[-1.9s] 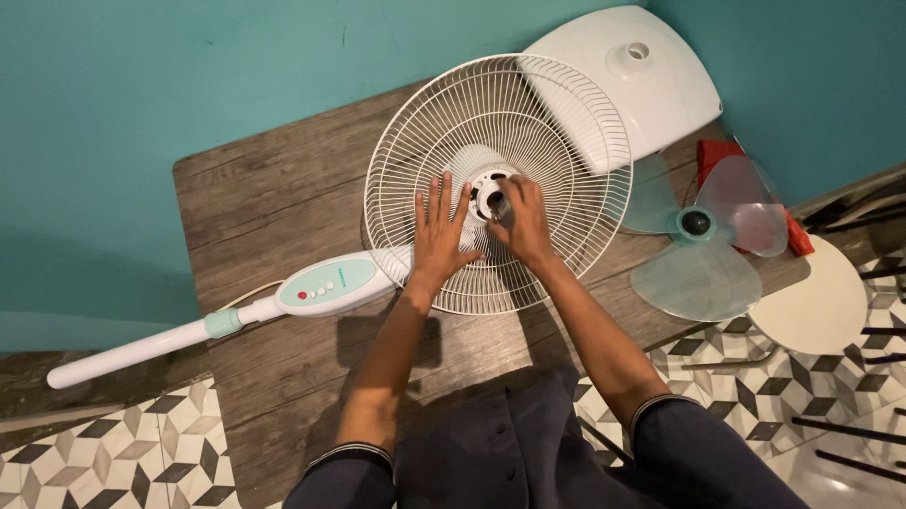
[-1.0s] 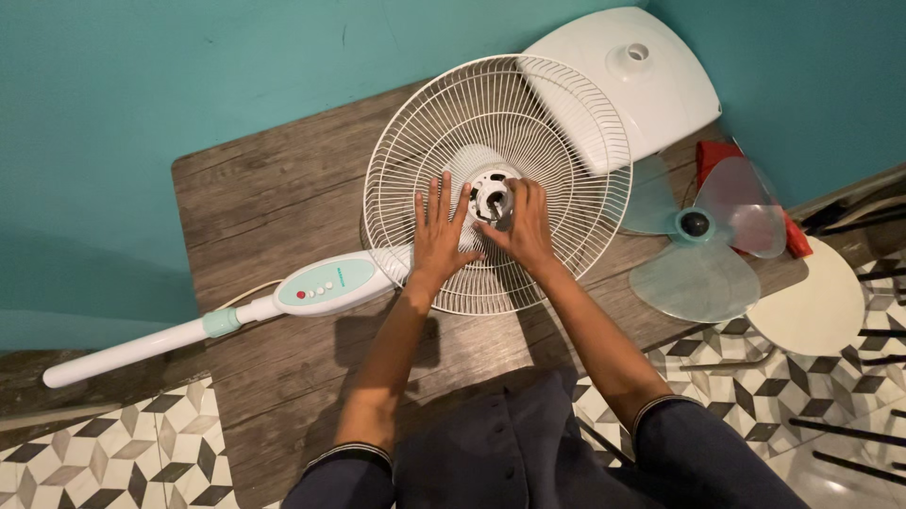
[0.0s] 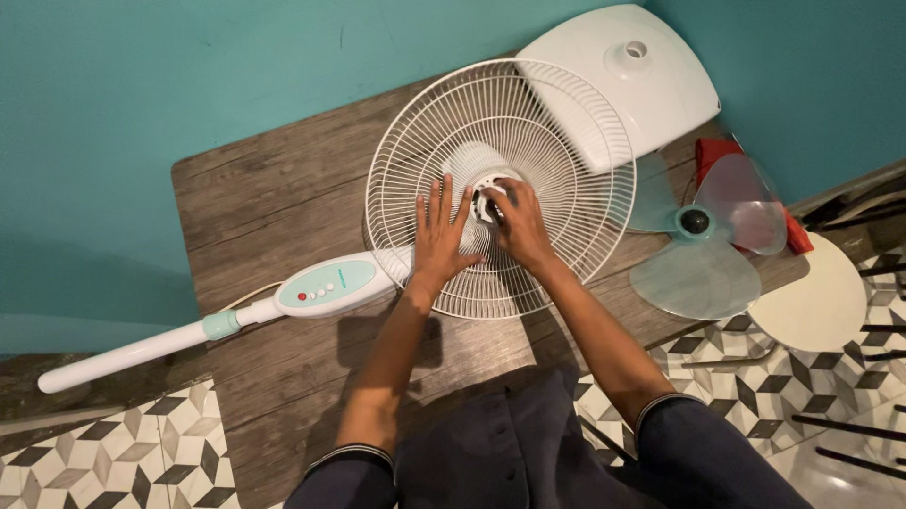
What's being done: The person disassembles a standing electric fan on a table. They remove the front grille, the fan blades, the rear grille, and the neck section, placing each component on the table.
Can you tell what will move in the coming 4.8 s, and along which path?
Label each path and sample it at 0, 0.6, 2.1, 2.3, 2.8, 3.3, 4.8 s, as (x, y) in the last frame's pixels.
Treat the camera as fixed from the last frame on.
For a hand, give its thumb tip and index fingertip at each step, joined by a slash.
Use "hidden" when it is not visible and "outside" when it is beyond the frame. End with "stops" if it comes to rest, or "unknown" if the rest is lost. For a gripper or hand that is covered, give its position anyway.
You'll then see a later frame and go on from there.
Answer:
white wire fan grille: (500, 191) (503, 204) (497, 208) (495, 206) (505, 212) stops
white plastic ring nut: (494, 205) (501, 217) (501, 221) (501, 222) (511, 227) (540, 233) (697, 191)
left hand: (483, 266)/(468, 187) (481, 273)/(471, 196) (490, 264)/(472, 205) (491, 263)/(471, 205) (501, 263)/(483, 209) (531, 269)/(517, 214) (677, 248)/(665, 194)
right hand: (491, 224)/(486, 193) (500, 240)/(500, 199) (503, 244)/(511, 200) (502, 244)/(511, 199) (512, 251)/(524, 207) (540, 255)/(554, 212) (692, 211)/(728, 174)

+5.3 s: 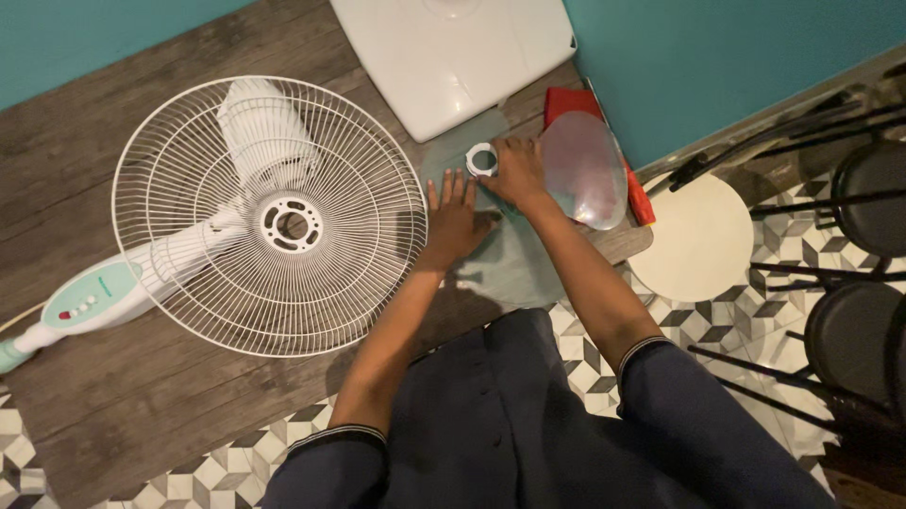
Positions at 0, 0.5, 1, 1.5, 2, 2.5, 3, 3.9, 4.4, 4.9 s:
white wire fan grille: (276, 219) (276, 219) (276, 219) (276, 219) (276, 219) (276, 219) (276, 219) (276, 219) (277, 185) (279, 180)
white plastic ring nut: (481, 158) (481, 161) (499, 141) stops
left hand: (494, 224)/(469, 177) (496, 221)/(472, 173) (490, 214)/(473, 163) (451, 224)/(430, 173) (383, 232)/(351, 184) (331, 239)/(297, 194) (320, 241)/(293, 195) (239, 215)/(194, 176) (188, 223)/(154, 194) (179, 213)/(152, 183)
right hand: (480, 180)/(493, 144) (485, 176)/(498, 142) (497, 181)/(508, 150) (468, 187)/(478, 155) (403, 205)/(407, 169) (356, 220)/(360, 185) (352, 224)/(361, 192) (405, 230)/(426, 195) (431, 224)/(441, 208) (453, 223)/(463, 213)

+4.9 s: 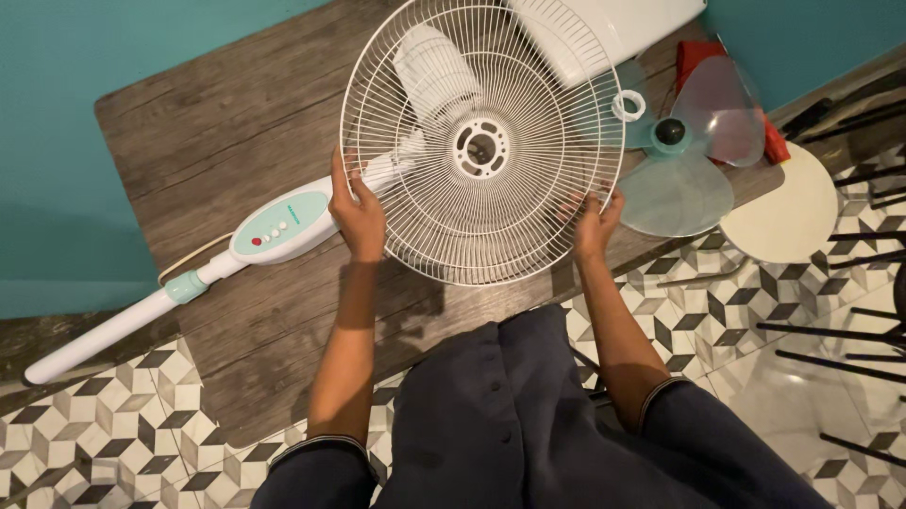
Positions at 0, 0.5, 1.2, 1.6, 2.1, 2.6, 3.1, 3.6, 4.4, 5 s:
white wire fan grille: (483, 141) (516, 142) (607, 134) (655, 119) (672, 95) (680, 52) outside outside outside outside
left hand: (355, 176)/(335, 145) (380, 171)/(364, 146) (467, 172)/(448, 137) (521, 178)/(495, 145) (542, 179)/(516, 134) (541, 128)/(517, 78) (559, 58)/(530, 17) (550, 30)/outside (545, 29)/outside (563, 38)/(520, 17)
right hand: (592, 196)/(602, 186) (633, 197)/(632, 184) (716, 194)/(706, 181) (747, 188)/(738, 177) (750, 185)/(740, 177) (751, 156)/(745, 147) (762, 74)/(750, 66) (760, 30)/(739, 26) (721, 31)/(729, 19) (727, 40)/(776, 7)

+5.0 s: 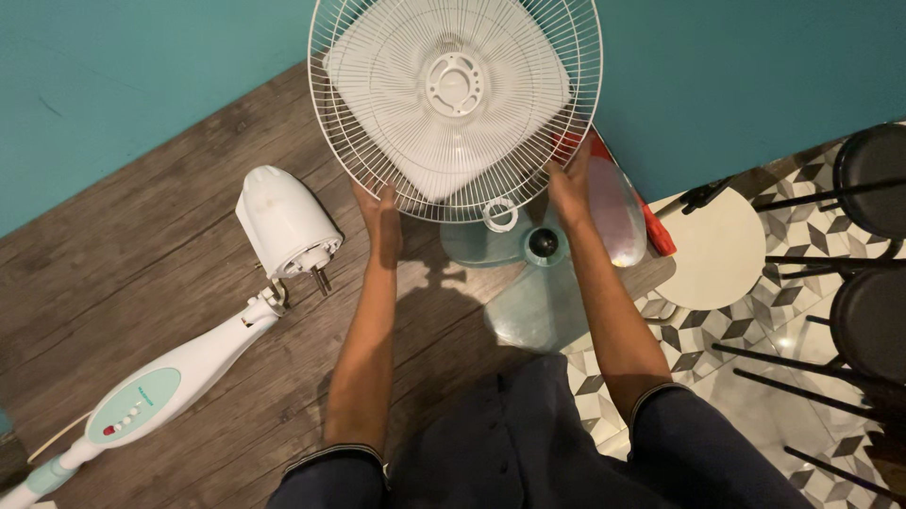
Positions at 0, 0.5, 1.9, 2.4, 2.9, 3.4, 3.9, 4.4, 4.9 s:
white wire fan grille: (454, 81) (465, 106) stops
left hand: (394, 185)/(354, 165) (403, 199)/(347, 184) (425, 308)/(400, 273) (394, 343)/(370, 307) (393, 349)/(368, 314) (365, 369)/(327, 345) (322, 410)/(277, 392) (256, 416)/(203, 401) (208, 420)/(159, 393)
right hand: (548, 162)/(584, 128) (548, 177)/(576, 141) (454, 277)/(462, 242) (423, 312)/(431, 278) (415, 325)/(424, 292) (394, 336)/(389, 299) (350, 365)/(339, 330) (296, 371)/(287, 338) (250, 379)/(239, 343)

